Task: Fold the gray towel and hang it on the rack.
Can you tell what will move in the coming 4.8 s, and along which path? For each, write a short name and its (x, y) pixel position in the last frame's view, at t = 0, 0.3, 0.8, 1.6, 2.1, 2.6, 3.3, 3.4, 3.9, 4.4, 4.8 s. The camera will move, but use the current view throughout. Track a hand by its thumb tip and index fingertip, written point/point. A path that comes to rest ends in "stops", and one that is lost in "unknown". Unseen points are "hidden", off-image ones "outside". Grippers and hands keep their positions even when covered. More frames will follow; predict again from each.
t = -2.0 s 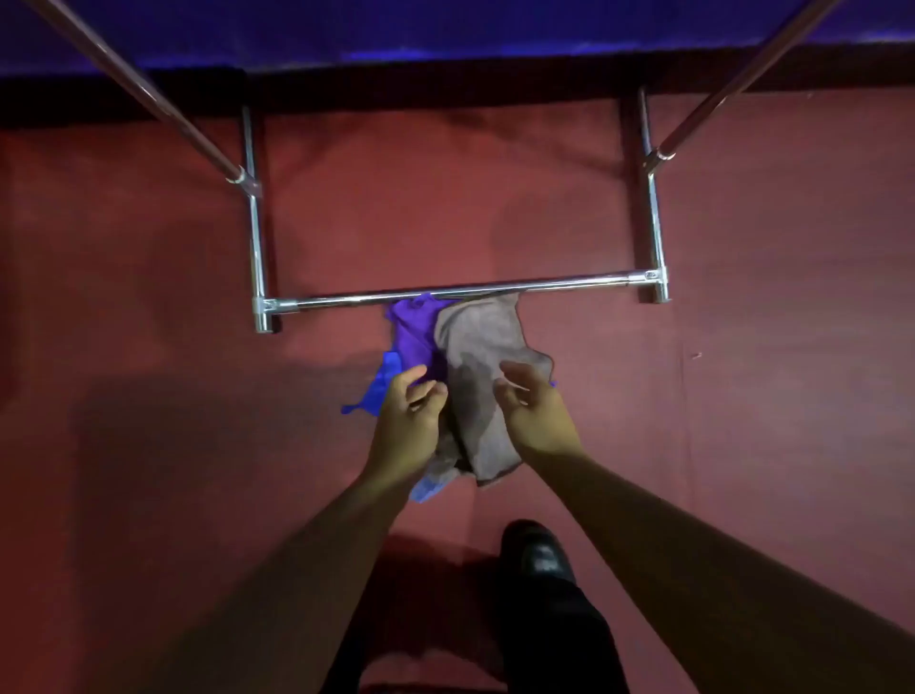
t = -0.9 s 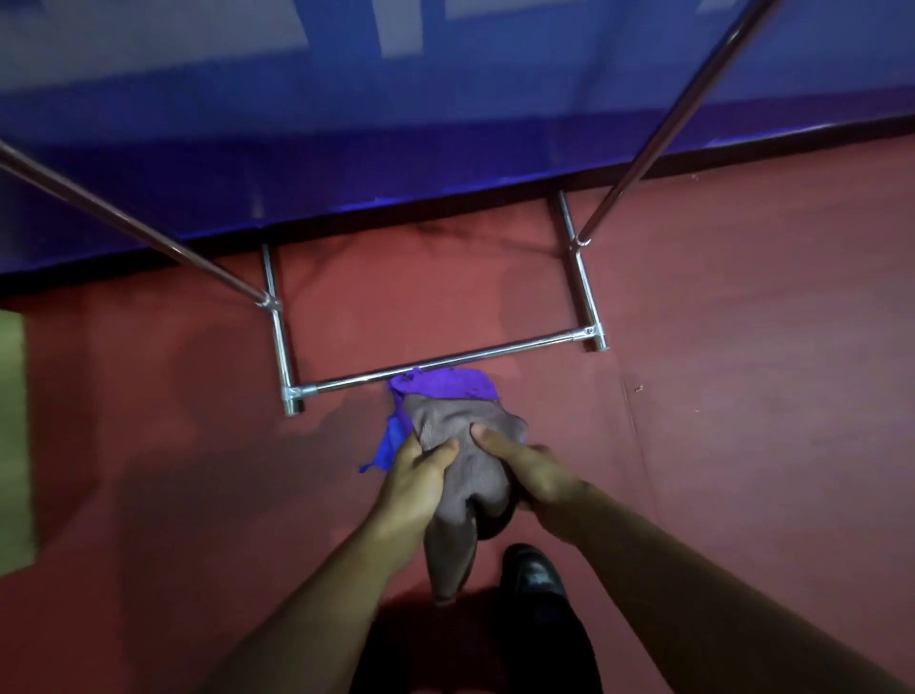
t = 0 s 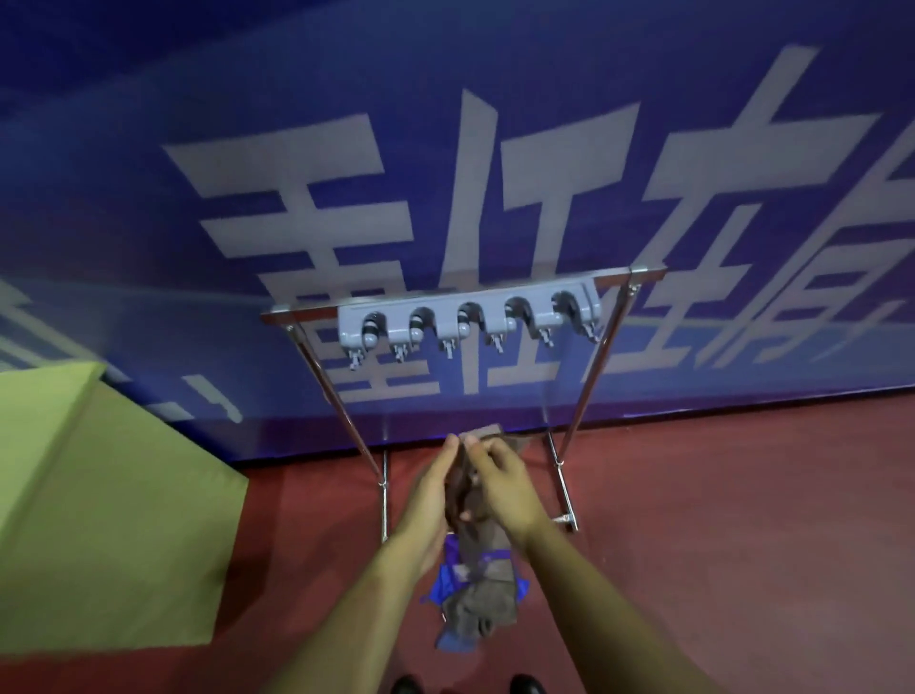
gray towel: (472, 494) (459, 497) (432, 492) (474, 513) (487, 513) (481, 508) (457, 529) (460, 540) (459, 586) (448, 580) (453, 602)
left hand: (465, 445)/(488, 456) (443, 445)/(454, 454) (424, 407)/(444, 422) (438, 408)/(397, 447) (426, 442)/(412, 463) (443, 523)/(467, 527) (417, 530)/(422, 529) (416, 533)/(421, 539) (400, 582)/(408, 581) (382, 579)/(384, 571) (383, 585)/(390, 582)
right hand: (466, 439)/(467, 464) (471, 436)/(448, 417) (449, 438)/(462, 410) (494, 467)/(487, 477) (497, 456)/(476, 462) (493, 482)/(484, 465) (495, 512)/(485, 512) (496, 523)/(490, 525) (497, 557)/(501, 560) (502, 552)/(503, 558) (507, 558)/(518, 570)

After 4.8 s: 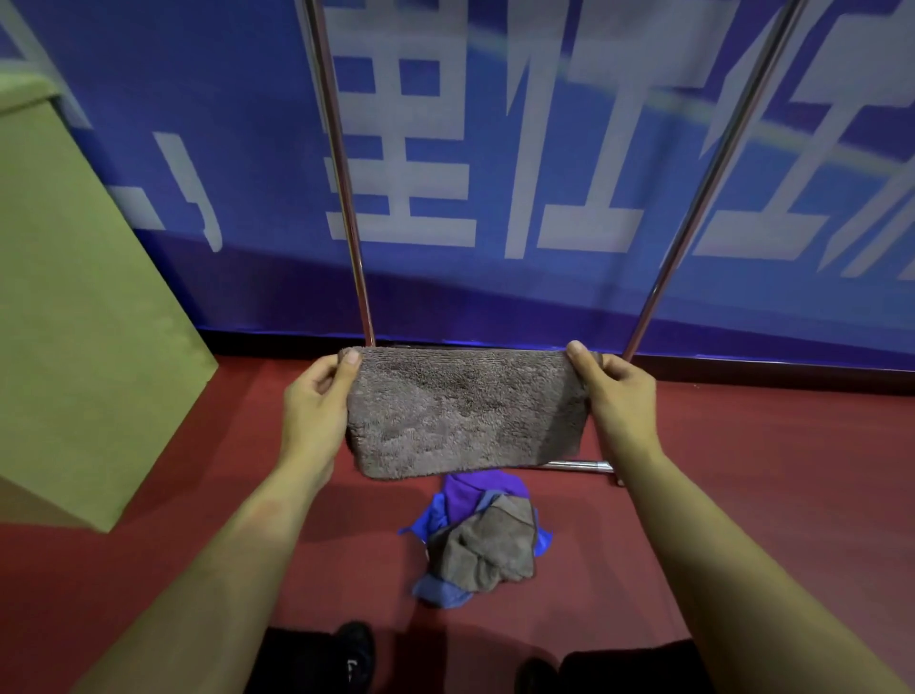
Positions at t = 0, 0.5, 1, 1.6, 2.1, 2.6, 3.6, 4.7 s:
gray towel: (466, 409) (470, 418) (471, 412) (473, 404) (472, 416) (471, 396) (475, 409) (508, 423)
left hand: (355, 355)/(367, 359) (364, 373)/(374, 390) (358, 363)/(370, 373) (382, 391)/(366, 355) (373, 387)/(371, 384) (369, 370)/(362, 360) (385, 390)/(355, 368) (485, 474)/(495, 438)
right hand: (571, 343)/(581, 386) (564, 367)/(559, 367) (568, 360)/(563, 364) (560, 392)/(563, 359) (564, 382)/(563, 383) (577, 364)/(578, 360) (555, 392)/(573, 368) (516, 362)/(514, 357)

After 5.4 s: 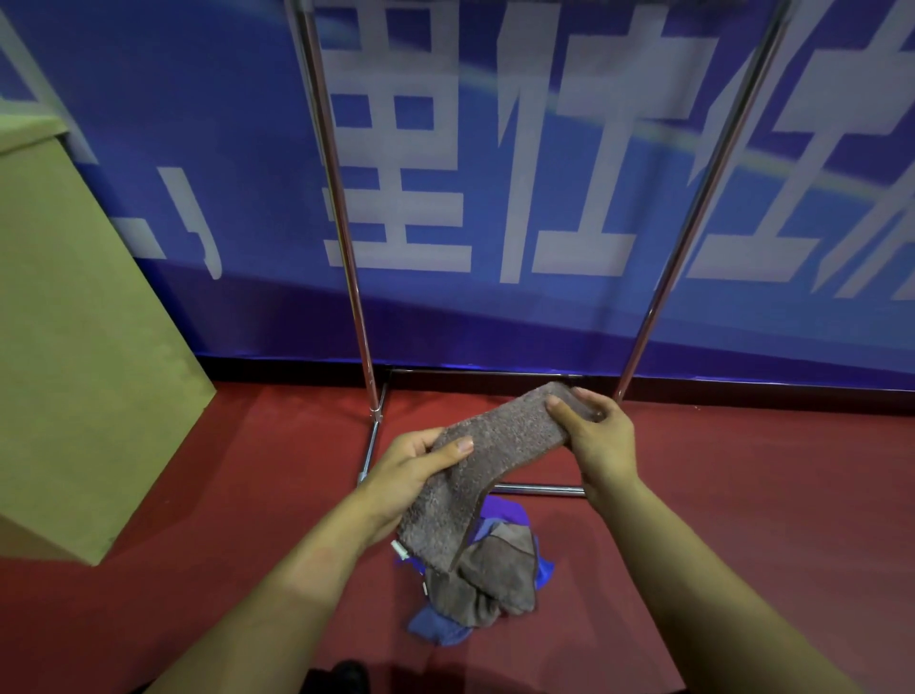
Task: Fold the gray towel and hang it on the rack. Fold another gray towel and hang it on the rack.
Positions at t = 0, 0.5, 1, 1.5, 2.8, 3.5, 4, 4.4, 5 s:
gray towel: (479, 455) (456, 477) (449, 454) (470, 436) (388, 186) outside (385, 25) (379, 47) (379, 47)
left hand: (473, 445)/(480, 454) (460, 431)/(478, 422) (450, 414)/(451, 409) (461, 435)/(458, 429) (362, 192)/(365, 152) outside (354, 65)/(362, 58) (375, 148)/(335, 117) (443, 458)/(439, 449)
right hand: (547, 401)/(566, 392) (506, 391)/(466, 413) (446, 462)/(448, 414) (467, 441)/(469, 408) (375, 181)/(379, 144) (433, 2)/outside (399, 45)/(389, 31) (423, 102)/(447, 77) (481, 461)/(489, 450)

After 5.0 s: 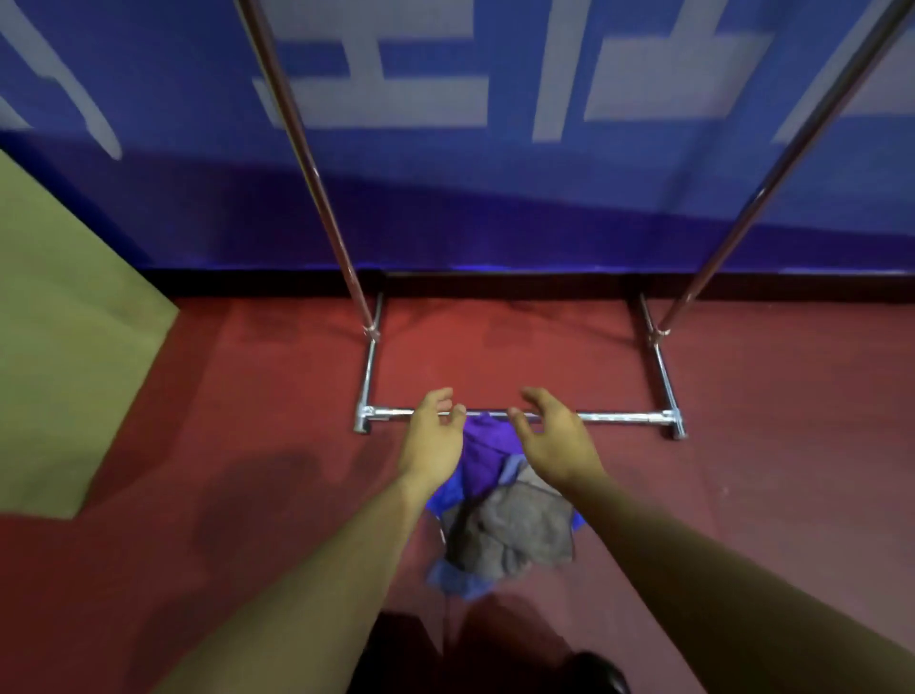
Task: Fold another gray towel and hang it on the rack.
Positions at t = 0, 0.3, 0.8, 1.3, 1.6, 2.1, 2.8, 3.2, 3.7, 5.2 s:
gray towel: (510, 528) (510, 528) (528, 525) (514, 545) (556, 548) (510, 473) (470, 502) (492, 414) (510, 423) (521, 446)
left hand: (458, 409)/(452, 394) (498, 479)/(491, 463) (526, 498)/(517, 496) (552, 509)/(554, 492) (550, 432)/(562, 455) (410, 316)/(496, 352) (327, 374)/(350, 410) (311, 362)/(295, 326) (278, 336)/(266, 316) (355, 417)/(352, 367)
right hand: (512, 413)/(521, 394) (531, 479)/(530, 464) (538, 494)/(538, 496) (549, 454)/(561, 453) (595, 399)/(634, 349) (593, 404)/(515, 477) (630, 410)/(621, 398) (689, 361)/(693, 325) (763, 334)/(761, 312) (691, 394)/(693, 386)

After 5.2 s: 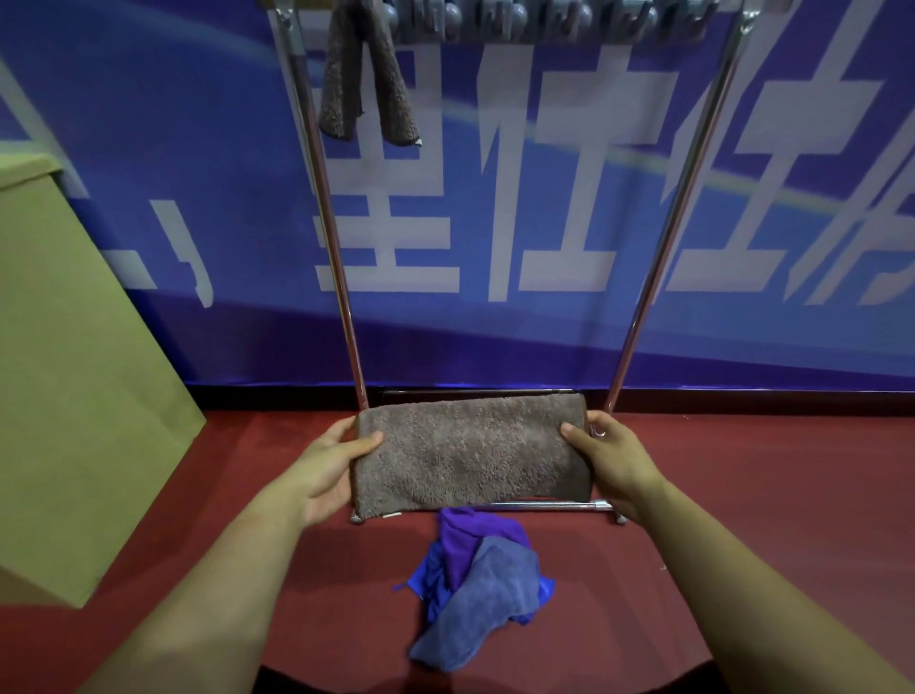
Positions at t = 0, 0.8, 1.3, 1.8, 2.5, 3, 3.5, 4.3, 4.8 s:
gray towel: (473, 454) (469, 433) (472, 437) (474, 440) (475, 441) (396, 514) (450, 504) (463, 467) (488, 459)
left hand: (385, 441)/(382, 419) (373, 417)/(367, 402) (371, 404)/(368, 400) (378, 411)/(368, 390) (384, 417)/(379, 410) (444, 460)/(450, 448) (419, 411)/(423, 400) (450, 461)/(458, 455) (478, 425)/(481, 407)
right hand: (562, 429)/(562, 424) (565, 417)/(559, 405) (575, 399)/(573, 400) (558, 434)/(565, 413) (563, 431)/(596, 413) (494, 484)/(501, 446) (475, 526)/(480, 517) (475, 436)/(476, 385) (488, 418)/(501, 382)

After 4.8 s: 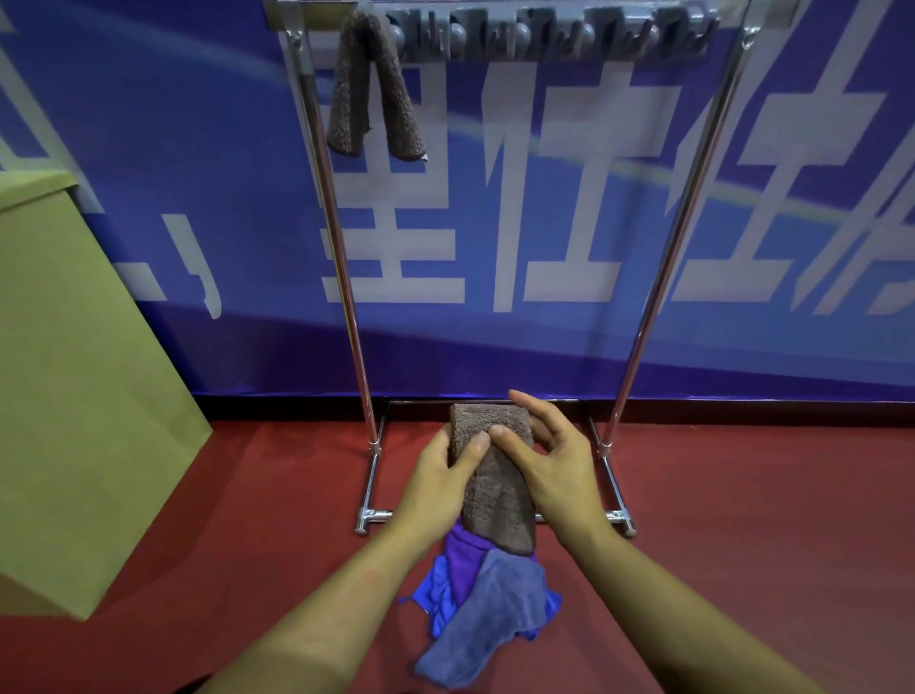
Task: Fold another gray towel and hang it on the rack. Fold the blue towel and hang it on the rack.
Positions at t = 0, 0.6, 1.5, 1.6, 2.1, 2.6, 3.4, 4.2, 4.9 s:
gray towel: (493, 472) (472, 472) (488, 404) (487, 352) (468, 21) (439, 3) (436, 66) hidden hidden
left hand: (483, 437)/(486, 419) (460, 431)/(434, 406) (468, 420)/(489, 384) (458, 370)/(476, 334) (418, 48)/(428, 24) (391, 35)/(396, 7) (424, 151)/(421, 152) (451, 426)/(454, 420) (485, 585)/(470, 574)
right hand: (494, 430)/(506, 394) (483, 449)/(470, 454) (496, 419)/(485, 389) (507, 370)/(495, 338) (503, 67)/(494, 61) (490, 57)/(470, 35) (466, 123)/(469, 115) (486, 419)/(487, 413) (509, 586)/(529, 578)

